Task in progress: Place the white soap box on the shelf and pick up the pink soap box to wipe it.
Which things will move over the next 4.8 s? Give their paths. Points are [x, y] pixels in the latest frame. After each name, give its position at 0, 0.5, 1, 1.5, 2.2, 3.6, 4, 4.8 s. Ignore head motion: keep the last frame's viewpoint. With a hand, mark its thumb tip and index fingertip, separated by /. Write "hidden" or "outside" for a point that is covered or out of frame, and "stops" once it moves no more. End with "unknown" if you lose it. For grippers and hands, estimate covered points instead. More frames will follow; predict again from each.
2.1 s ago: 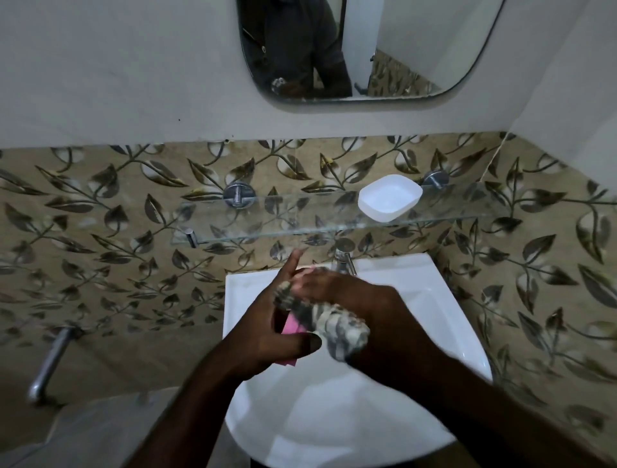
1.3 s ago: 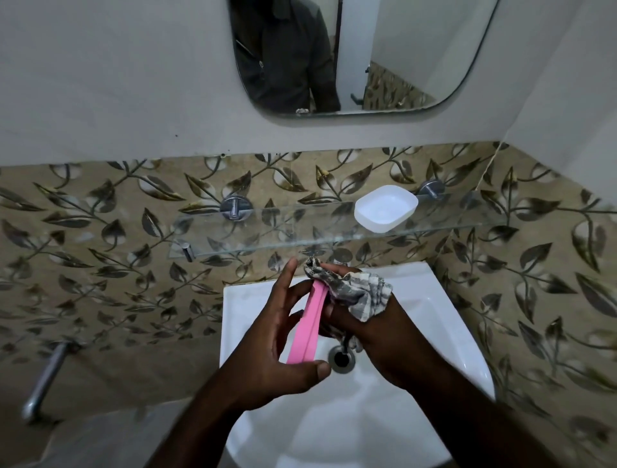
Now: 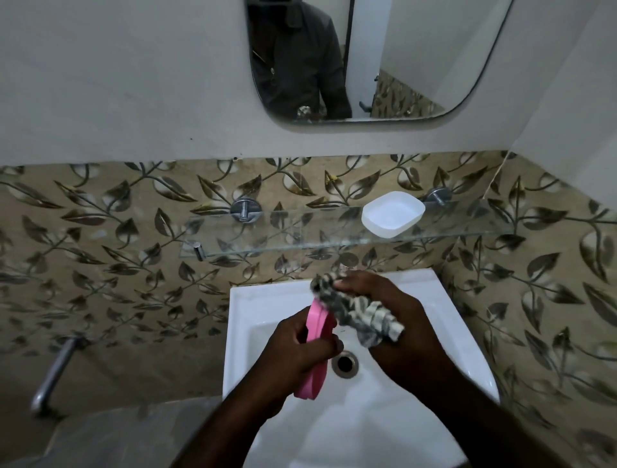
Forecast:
pink soap box: [317, 343] [310, 359] [312, 328] [303, 350] [306, 281] [314, 309] [307, 326] [320, 316]
checkered cloth: [359, 311] [336, 329] [350, 306] [322, 308] [351, 300] [365, 295] [340, 309] [364, 275]
left hand: [344, 344]/[343, 326] [335, 344]/[335, 327] [335, 337]/[341, 315] [326, 314]/[326, 307] [335, 310]/[318, 254] [328, 349]/[331, 267] [325, 356]/[328, 289] [347, 360]/[318, 260]
right hand: [355, 315]/[335, 280] [334, 326]/[309, 288] [349, 322]/[332, 271] [327, 316]/[303, 281] [326, 304]/[315, 286] [339, 289]/[321, 269] [329, 307]/[303, 278] [339, 287]/[331, 269]

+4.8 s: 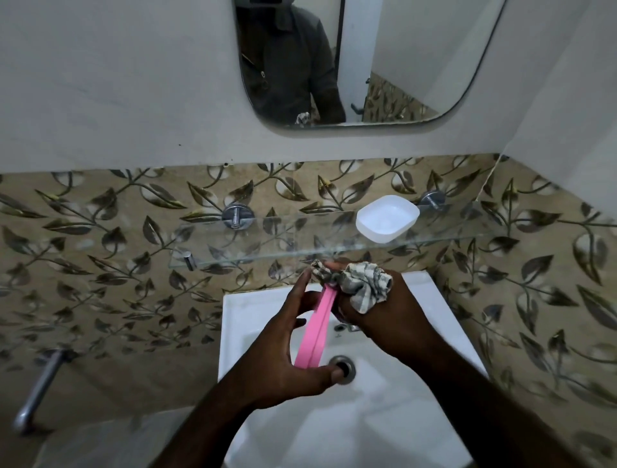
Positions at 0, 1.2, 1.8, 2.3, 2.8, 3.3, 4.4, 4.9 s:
pink soap box: [316, 328] [323, 350] [309, 375] [328, 321] [329, 332] [317, 333] [318, 338] [317, 325]
checkered cloth: [360, 284] [353, 325] [345, 336] [365, 302] [377, 294] [367, 285] [327, 281] [326, 273]
left hand: [344, 373]/[312, 269] [353, 359]/[354, 341] [339, 358]/[341, 339] [351, 353]/[329, 307] [325, 301]/[328, 303] [299, 308]/[340, 313] [305, 285]/[332, 280] [302, 271]/[333, 269]
right hand: [334, 296]/[326, 277] [338, 327]/[323, 285] [325, 324]/[310, 291] [339, 320]/[337, 307] [356, 295]/[345, 292] [343, 280]/[340, 283] [319, 282]/[316, 281] [314, 276]/[308, 271]

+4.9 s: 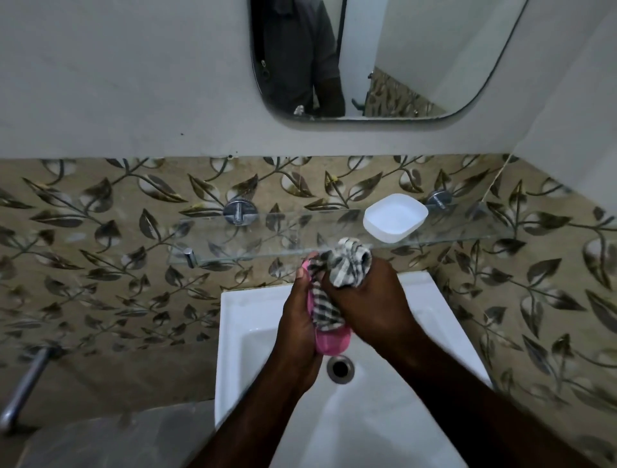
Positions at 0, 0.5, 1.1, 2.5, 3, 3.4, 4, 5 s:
pink soap box: [326, 328] [310, 268] [312, 283] [297, 281] [295, 291] [303, 293] [310, 302] [296, 317]
checkered cloth: [337, 275] [332, 296] [329, 323] [315, 345] [332, 355] [338, 329] [344, 342] [331, 370]
left hand: [310, 271]/[342, 270] [297, 264]/[332, 266] [291, 262]/[331, 271] [267, 258]/[306, 263] [262, 265]/[297, 265] [271, 265]/[307, 273] [283, 270]/[306, 271] [279, 287]/[316, 290]
right hand: [325, 278]/[320, 272] [317, 307]/[320, 312] [304, 333]/[304, 332] [310, 351]/[295, 336] [341, 359]/[318, 339] [333, 338]/[323, 324] [340, 353]/[335, 346] [325, 365]/[316, 354]

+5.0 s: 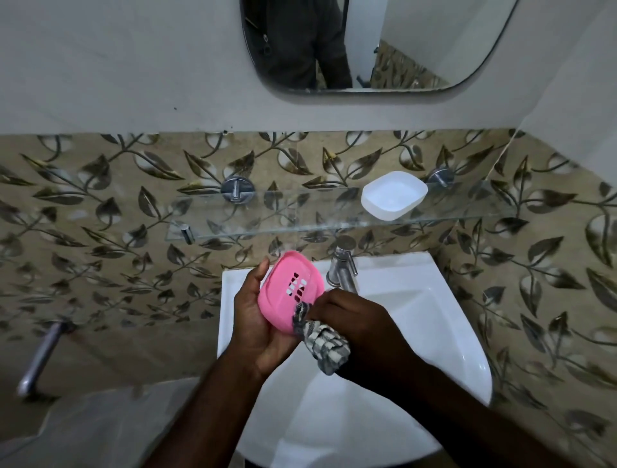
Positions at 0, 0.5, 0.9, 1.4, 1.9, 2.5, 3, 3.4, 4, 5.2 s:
pink soap box: [290, 291] [272, 290] [275, 284] [282, 282] [285, 281] [287, 284] [267, 265] [276, 270] [280, 276] [293, 267]
checkered cloth: [323, 342] [324, 320] [323, 320] [325, 310] [317, 323] [337, 314] [307, 340] [304, 342] [319, 310] [319, 303]
left hand: [272, 261]/[311, 266] [255, 279]/[276, 247] [256, 273]/[280, 247] [268, 266]/[283, 245] [275, 260]/[289, 243] [260, 253]/[296, 252] [253, 273]/[302, 259] [238, 255]/[300, 257] [251, 259]/[302, 259] [274, 254]/[330, 266]
right hand: [317, 337]/[308, 326] [328, 322]/[309, 306] [329, 321]/[310, 312] [320, 316]/[314, 306] [315, 325]/[302, 312] [330, 328]/[318, 299] [302, 341]/[284, 309] [297, 348]/[281, 330] [312, 316]/[315, 314] [308, 310]/[300, 294]

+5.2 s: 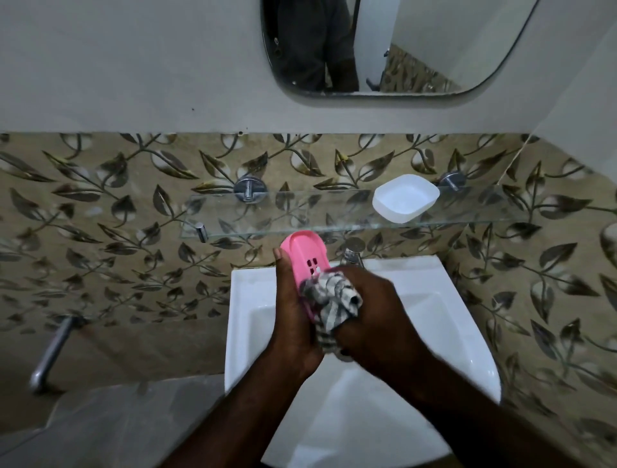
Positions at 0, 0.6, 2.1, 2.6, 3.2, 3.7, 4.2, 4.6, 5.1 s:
pink soap box: [307, 267] [335, 291] [338, 303] [335, 315] [331, 298] [315, 279] [321, 300] [315, 293] [317, 285]
checkered cloth: [333, 303] [358, 261] [357, 269] [347, 295] [361, 280] [345, 334] [350, 261] [332, 352] [345, 324]
left hand: [288, 253]/[342, 267] [311, 257]/[356, 256] [320, 263]/[353, 263] [328, 258]/[361, 271] [316, 262]/[347, 260] [296, 242]/[317, 245] [312, 254]/[346, 254] [292, 258]/[330, 276] [289, 249]/[325, 258]
right hand: [322, 310]/[315, 293] [354, 273]/[343, 246] [347, 280]/[343, 252] [332, 289]/[323, 264] [348, 284]/[351, 286] [327, 323]/[324, 313] [334, 263]/[329, 257] [334, 341]/[310, 336] [355, 337]/[345, 320]

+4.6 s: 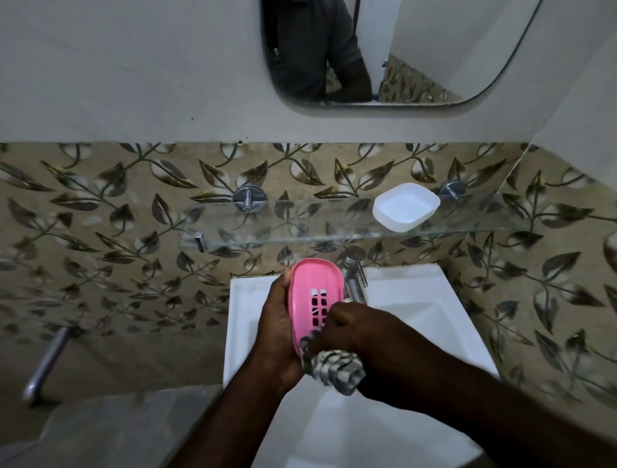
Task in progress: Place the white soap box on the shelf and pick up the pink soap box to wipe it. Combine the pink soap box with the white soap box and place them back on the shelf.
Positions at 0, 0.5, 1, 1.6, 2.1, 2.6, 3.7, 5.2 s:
pink soap box: [315, 304] [318, 296] [319, 318] [310, 304] [308, 311] [307, 294] [385, 256] [356, 202]
checkered cloth: [334, 366] [347, 337] [349, 270] [346, 273] [318, 286] [338, 317] [474, 245] [494, 200]
white soap box: [406, 206] [406, 206] [406, 206] [406, 206] [406, 206] [406, 206] [406, 206] [371, 236]
left hand: [292, 268]/[331, 287] [290, 259]/[326, 268] [301, 269]/[337, 268] [293, 265]/[325, 262] [290, 261]/[326, 273] [297, 260]/[313, 252] [392, 244]/[402, 242] [351, 196]/[356, 210]
right hand: [336, 354]/[311, 349] [357, 350]/[346, 333] [331, 266]/[332, 253] [336, 274]/[340, 271] [310, 293]/[305, 266] [325, 325]/[323, 333] [469, 222]/[473, 210] [388, 206]/[376, 205]

